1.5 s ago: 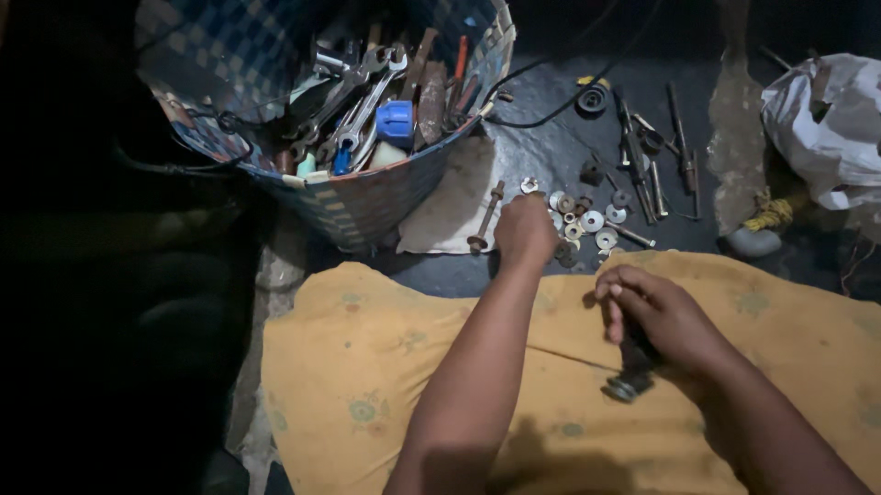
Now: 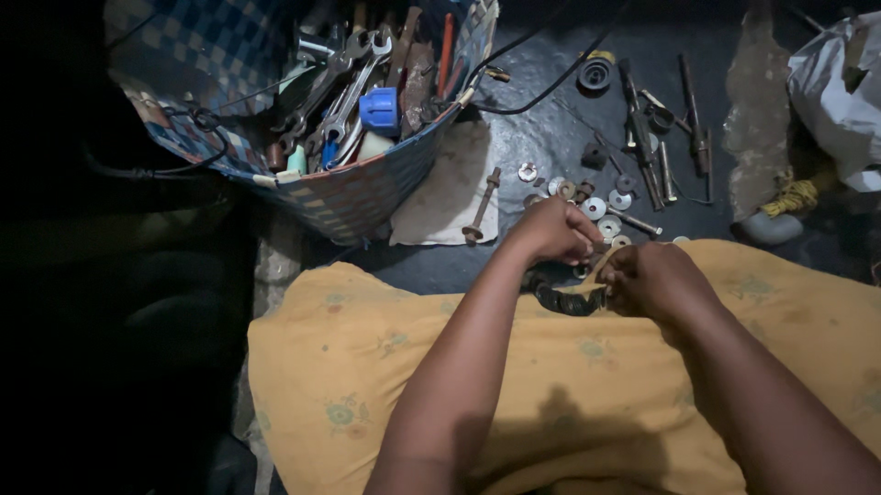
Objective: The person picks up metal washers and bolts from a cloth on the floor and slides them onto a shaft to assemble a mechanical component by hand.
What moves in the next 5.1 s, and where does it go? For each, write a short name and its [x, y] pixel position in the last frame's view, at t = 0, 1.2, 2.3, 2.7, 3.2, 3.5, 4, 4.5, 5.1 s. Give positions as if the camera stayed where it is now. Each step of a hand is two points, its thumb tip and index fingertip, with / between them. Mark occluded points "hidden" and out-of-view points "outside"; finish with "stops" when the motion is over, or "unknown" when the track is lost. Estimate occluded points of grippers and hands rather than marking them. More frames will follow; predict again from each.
stack of dark washers on a wire: [571, 301] [565, 292] [568, 299] [567, 300] [568, 300] [569, 300] [566, 300] [563, 295] [555, 277]
left hand: [587, 249]/[597, 241] [591, 231]/[590, 224] [585, 232]/[599, 224] [585, 233]/[602, 228] [588, 232]/[605, 228] [594, 251]/[600, 231] [591, 241]/[593, 215] [588, 226]/[586, 198] [513, 233]/[512, 234]
right hand: [610, 279]/[605, 288] [605, 257]/[606, 250] [608, 266]/[610, 274] [611, 266]/[614, 267] [606, 268]/[606, 247] [592, 265]/[598, 239] [600, 255]/[599, 232] [599, 258]/[604, 252] [608, 240]/[608, 231]

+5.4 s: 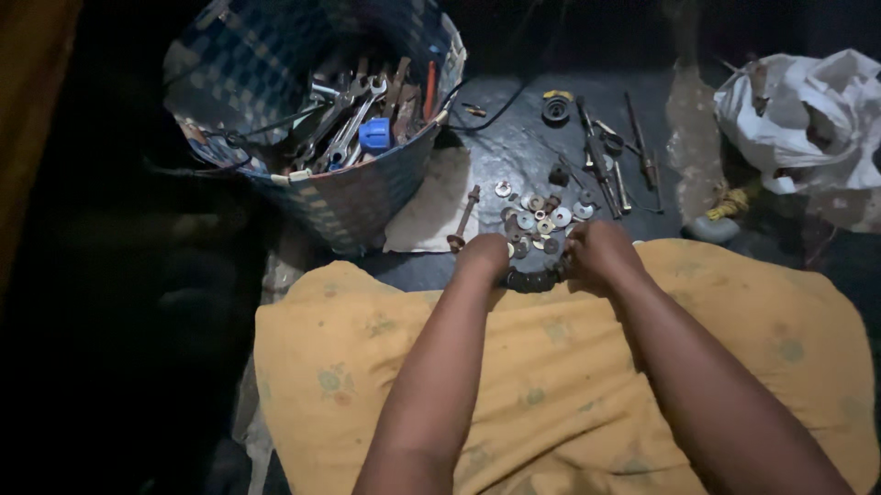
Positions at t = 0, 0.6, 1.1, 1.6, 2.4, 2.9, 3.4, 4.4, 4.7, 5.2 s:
stack of dark washers on a wire: [533, 281] [586, 254] [615, 271] [640, 274] [632, 275] stops
left hand: [498, 259]/[499, 257] [554, 270]/[546, 272] [580, 228]/[570, 240] [495, 219]/[495, 219] [571, 212]/[570, 189] [577, 220]/[576, 197] [580, 225]/[579, 197] [496, 222]/[499, 223] [501, 222]/[499, 220] [571, 217]/[567, 190]
right hand: [573, 242]/[571, 242] [587, 197]/[579, 199] [599, 207]/[591, 216] [614, 209]/[601, 216] stops

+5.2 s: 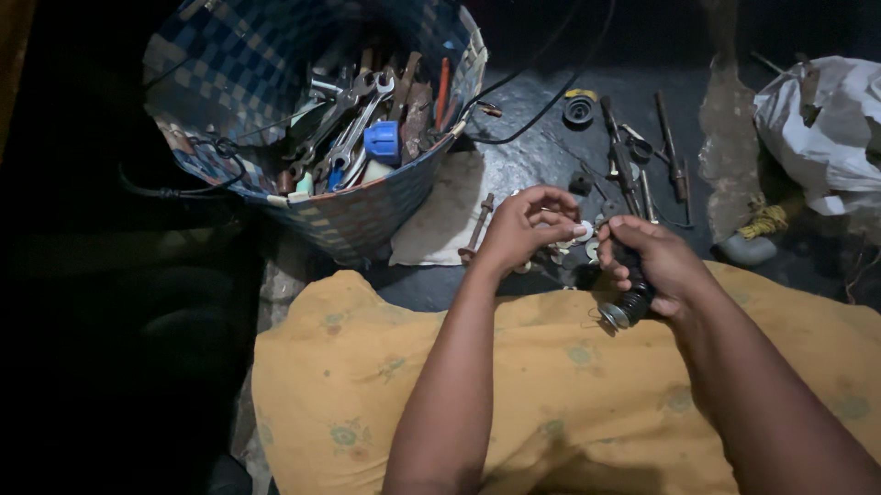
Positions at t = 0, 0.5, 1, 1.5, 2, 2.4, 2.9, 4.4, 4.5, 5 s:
stack of dark washers on a wire: [635, 294] [633, 294] [632, 294] [631, 297] [628, 300] [626, 304] [626, 303] [655, 259] [654, 259] [639, 240]
left hand: [576, 234]/[573, 207] [578, 238]/[576, 212] [580, 236]/[575, 211] [579, 239]/[579, 213] [578, 240]/[576, 214] [583, 241]/[584, 216] [589, 248]/[591, 219] [590, 269]/[603, 268] [593, 268]/[605, 264] [594, 215]/[596, 219]
right hand: [615, 225]/[605, 238] [614, 225]/[605, 238] [611, 226]/[603, 238] [613, 224]/[605, 236] [614, 222]/[604, 238] [601, 228]/[593, 247] [602, 224]/[596, 233] [715, 181]/[684, 182] [718, 181]/[686, 181] [718, 178]/[692, 175]

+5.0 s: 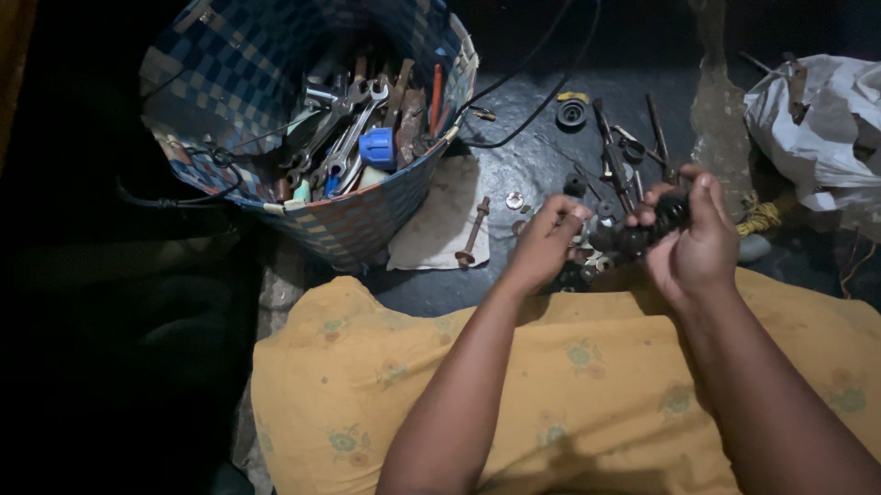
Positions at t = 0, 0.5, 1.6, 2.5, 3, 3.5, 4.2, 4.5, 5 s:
stack of dark washers on a wire: [633, 239] [576, 221] [568, 226] [559, 228] [556, 230] [556, 229] [560, 235] [563, 243] [563, 244]
left hand: [588, 215]/[591, 219] [528, 180]/[535, 187] [535, 178]/[539, 185] [531, 177]/[530, 183] [530, 178]/[530, 183] [529, 178]/[532, 183] [537, 179]/[540, 187] [546, 184]/[551, 192] [546, 185]/[552, 194]
right hand: [710, 177]/[684, 173] [684, 174]/[641, 165] [607, 237]/[641, 164] [626, 235]/[641, 175] [633, 229]/[625, 189] [640, 219]/[633, 196] [650, 213]/[644, 187] [645, 218]/[635, 182] [655, 222]/[634, 191]

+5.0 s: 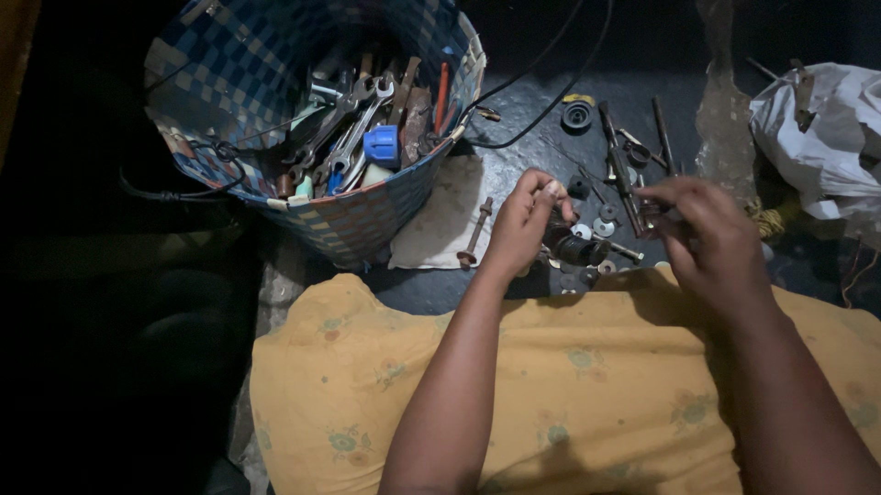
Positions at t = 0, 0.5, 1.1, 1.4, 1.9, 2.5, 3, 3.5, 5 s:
stack of dark washers on a wire: [570, 245] [564, 240] [562, 239] [562, 233] [554, 237] [566, 217] [568, 207] [549, 206] [550, 204]
left hand: [553, 185]/[559, 194] [545, 180]/[549, 187] [545, 182]/[550, 189] [540, 178]/[553, 190] [553, 188]/[564, 186] [544, 186]/[555, 181] [527, 180]/[521, 181] [571, 248]/[583, 221] [578, 248]/[584, 214]
right hand: [664, 225]/[644, 194] [663, 227]/[647, 207] [669, 236]/[657, 205] [674, 229]/[665, 206] [636, 251]/[634, 224] [614, 263]/[621, 239] [606, 260]/[613, 233] [591, 240]/[598, 215] [592, 236]/[596, 212]

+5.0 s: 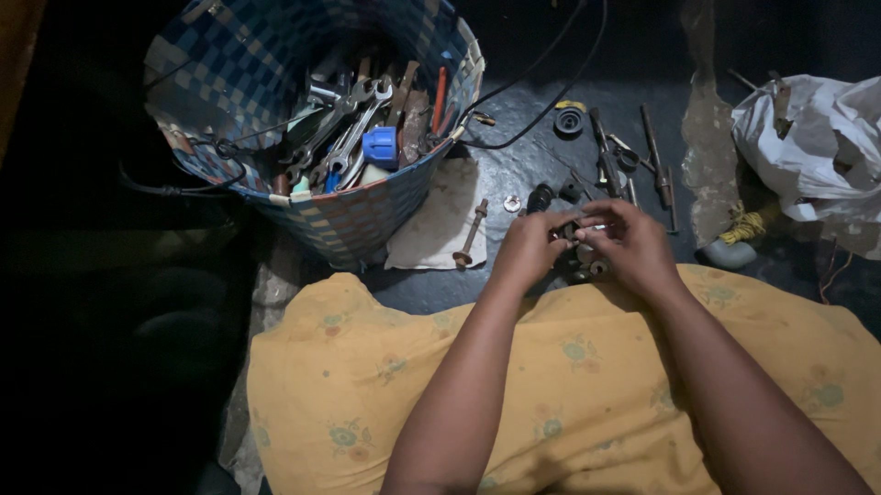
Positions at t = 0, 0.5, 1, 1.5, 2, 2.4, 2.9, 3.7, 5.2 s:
left hand: [568, 246]/[574, 213] [570, 252]/[569, 222] [573, 250]/[576, 221] [565, 237]/[570, 203] [570, 246]/[572, 212] [567, 245]/[577, 204] [571, 246]/[568, 231] stops
right hand: [583, 234]/[585, 211] [589, 231]/[592, 219] [607, 242]/[594, 222] [573, 248]/[580, 221] [575, 250]/[578, 224] [573, 251]/[581, 229] [577, 251]/[580, 226] [571, 242]/[580, 228] [578, 238]/[577, 246]

